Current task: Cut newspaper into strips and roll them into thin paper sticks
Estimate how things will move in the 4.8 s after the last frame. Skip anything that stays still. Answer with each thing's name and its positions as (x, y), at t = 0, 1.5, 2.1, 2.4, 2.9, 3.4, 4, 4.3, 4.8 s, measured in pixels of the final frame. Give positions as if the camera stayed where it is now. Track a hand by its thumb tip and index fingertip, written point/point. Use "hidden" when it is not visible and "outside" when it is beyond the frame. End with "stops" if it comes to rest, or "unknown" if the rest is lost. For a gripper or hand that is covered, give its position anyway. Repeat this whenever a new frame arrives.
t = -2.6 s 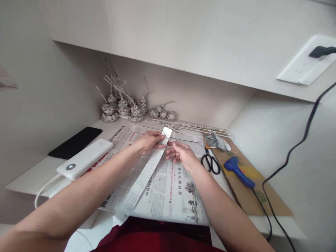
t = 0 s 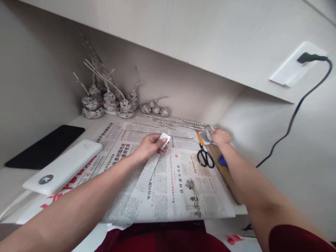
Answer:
left hand: (170, 139)/(168, 142) (171, 140)/(170, 142) (172, 143)/(171, 146) (173, 144)/(171, 148) (173, 143)/(171, 148) (173, 144)/(171, 149) (172, 147)/(171, 151) stops

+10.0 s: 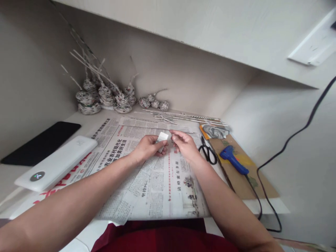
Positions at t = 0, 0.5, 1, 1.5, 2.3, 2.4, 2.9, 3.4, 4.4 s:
right hand: (174, 135)/(171, 131) (210, 132)/(210, 130) unknown

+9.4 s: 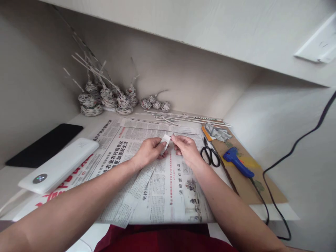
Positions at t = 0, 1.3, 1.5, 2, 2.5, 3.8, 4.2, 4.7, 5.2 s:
left hand: (169, 143)/(168, 149) (164, 138)/(162, 145) (164, 138)/(162, 145) (163, 138)/(162, 145) (163, 136)/(163, 142) (168, 141)/(167, 146) stops
right hand: (172, 137)/(171, 140) (215, 135)/(213, 132) (214, 131)/(213, 132) unknown

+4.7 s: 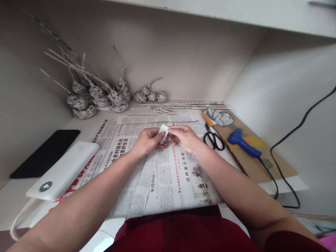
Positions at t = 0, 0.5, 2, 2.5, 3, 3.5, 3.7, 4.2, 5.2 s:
left hand: (169, 133)/(168, 136) (169, 134)/(168, 138) (169, 135)/(168, 138) (169, 140)/(168, 141) (171, 140)/(169, 138) (173, 137)/(171, 139) (171, 136)/(170, 139) (174, 143)/(173, 142) (175, 141)/(177, 147)
right hand: (167, 130)/(165, 131) (167, 129)/(167, 132) (167, 129)/(166, 131) (166, 129)/(168, 132) (165, 129)/(171, 133) (164, 127)/(172, 134) (163, 130)/(165, 131) (163, 131)/(166, 134) (164, 131)/(168, 135)

